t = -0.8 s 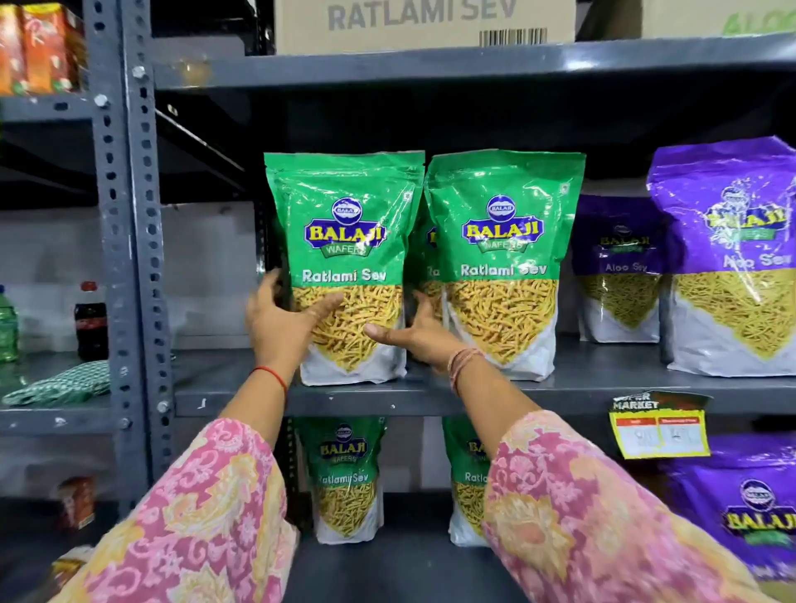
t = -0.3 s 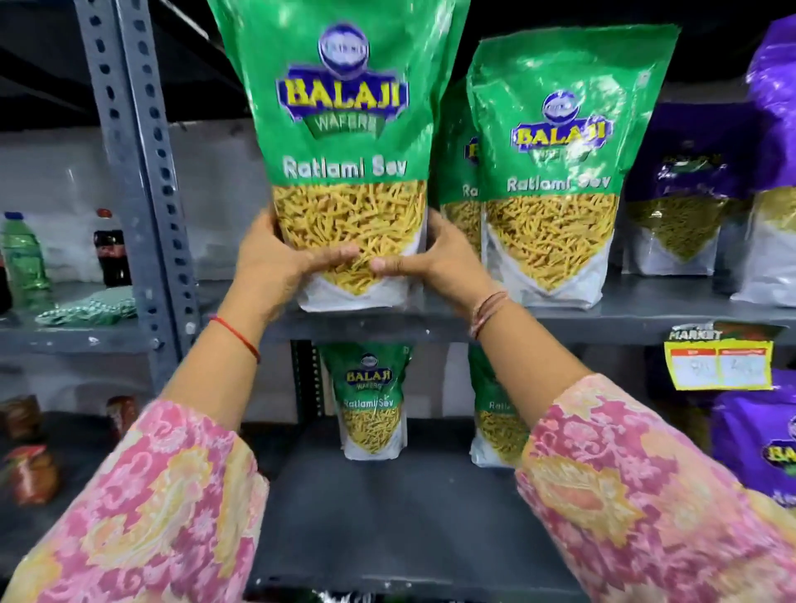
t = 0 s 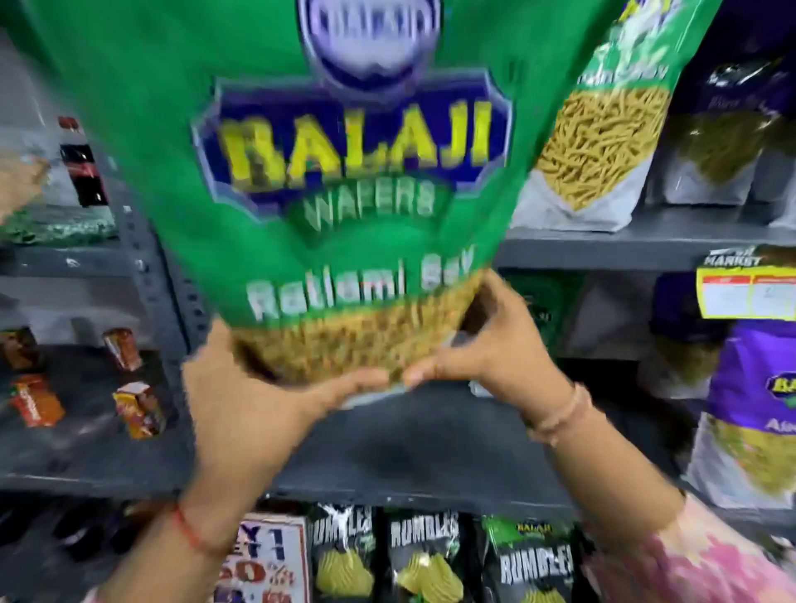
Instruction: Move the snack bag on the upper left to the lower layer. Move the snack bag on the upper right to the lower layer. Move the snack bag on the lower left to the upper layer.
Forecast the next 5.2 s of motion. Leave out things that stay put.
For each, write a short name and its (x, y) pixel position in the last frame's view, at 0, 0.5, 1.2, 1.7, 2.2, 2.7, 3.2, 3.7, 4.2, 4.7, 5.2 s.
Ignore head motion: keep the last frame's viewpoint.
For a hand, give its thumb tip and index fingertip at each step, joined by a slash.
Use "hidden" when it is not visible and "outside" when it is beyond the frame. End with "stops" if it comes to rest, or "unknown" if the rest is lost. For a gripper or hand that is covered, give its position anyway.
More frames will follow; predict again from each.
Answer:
green Balaji Ratlami Sev bag: (348, 187) (387, 377) (402, 360) stops
green Balaji Ratlami Sev bag: (603, 112) (603, 112) (603, 112) (603, 112) (626, 42) (558, 367) (509, 362) stops
green Balaji Ratlami Sev bag: hidden (380, 176) (380, 176) (380, 176) (380, 176) (380, 176) (380, 176) (380, 176) (380, 176) (376, 86) (324, 33)
left hand: (377, 377)/(305, 307) (396, 452)/(369, 427) (391, 399)/(375, 389) (561, 130)/(502, 122) (604, 172)/(546, 128) (532, 504)/(481, 428) (487, 431)/(476, 390) (492, 401)/(474, 392) (367, 122)/(318, 106) (360, 178)/(351, 153) (301, 161)/(288, 128)
right hand: (406, 379)/(415, 273) (409, 459)/(416, 412) (417, 401)/(460, 355) (590, 148)/(666, 123) (595, 176)/(640, 138) (537, 505)/(565, 431) (506, 436)/(532, 405) (516, 400)/(548, 363) (404, 139)/(442, 118) (388, 169)/(405, 167) (337, 143)/(373, 158)

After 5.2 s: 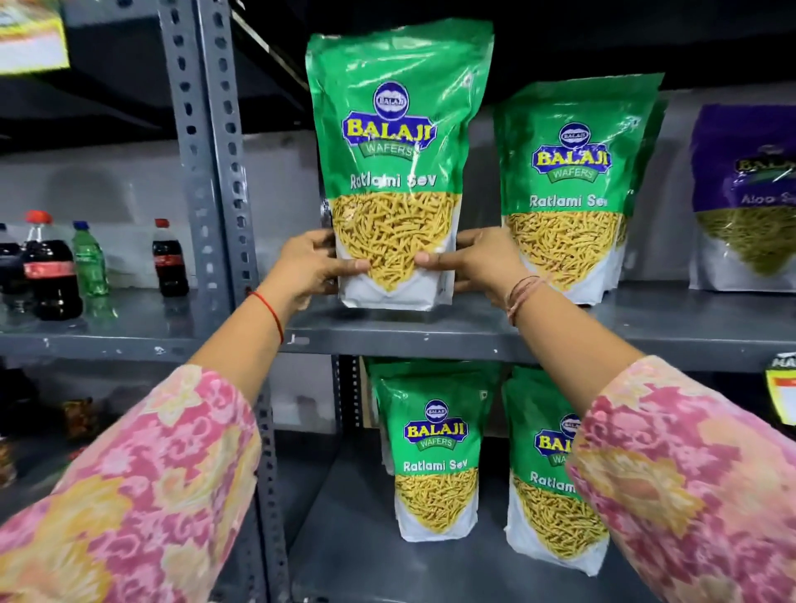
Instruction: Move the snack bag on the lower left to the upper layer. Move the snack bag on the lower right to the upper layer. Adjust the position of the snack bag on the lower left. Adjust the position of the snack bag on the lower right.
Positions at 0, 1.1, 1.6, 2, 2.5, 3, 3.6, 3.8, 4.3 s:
green Balaji Ratlami Sev bag: (435, 449) (435, 449) (435, 449) (435, 449) (435, 449) (435, 441) (391, 457) (397, 465) (390, 466)
green Balaji Ratlami Sev bag: (394, 169) (399, 191) (399, 191) (399, 191) (399, 191) (399, 191) hidden hidden hidden
green Balaji Ratlami Sev bag: (572, 190) (566, 192) (666, 157) (685, 178) (693, 254) (693, 254) hidden hidden hidden
left hand: (368, 266)/(358, 239) (547, 272)/(518, 249) (631, 267)/(613, 232) (654, 292)/(611, 247) (538, 365)/(516, 365) (428, 513)/(395, 474) (367, 548)/(363, 508) (370, 558)/(364, 516) (493, 597)/(473, 576)
right hand: (404, 255)/(433, 265) (569, 265)/(576, 261) (676, 250)/(681, 239) (692, 277)/(687, 261) (613, 390)/(665, 344) (441, 525)/(471, 482) (406, 554)/(421, 520) (411, 564)/(427, 526) (540, 556)/(615, 538)

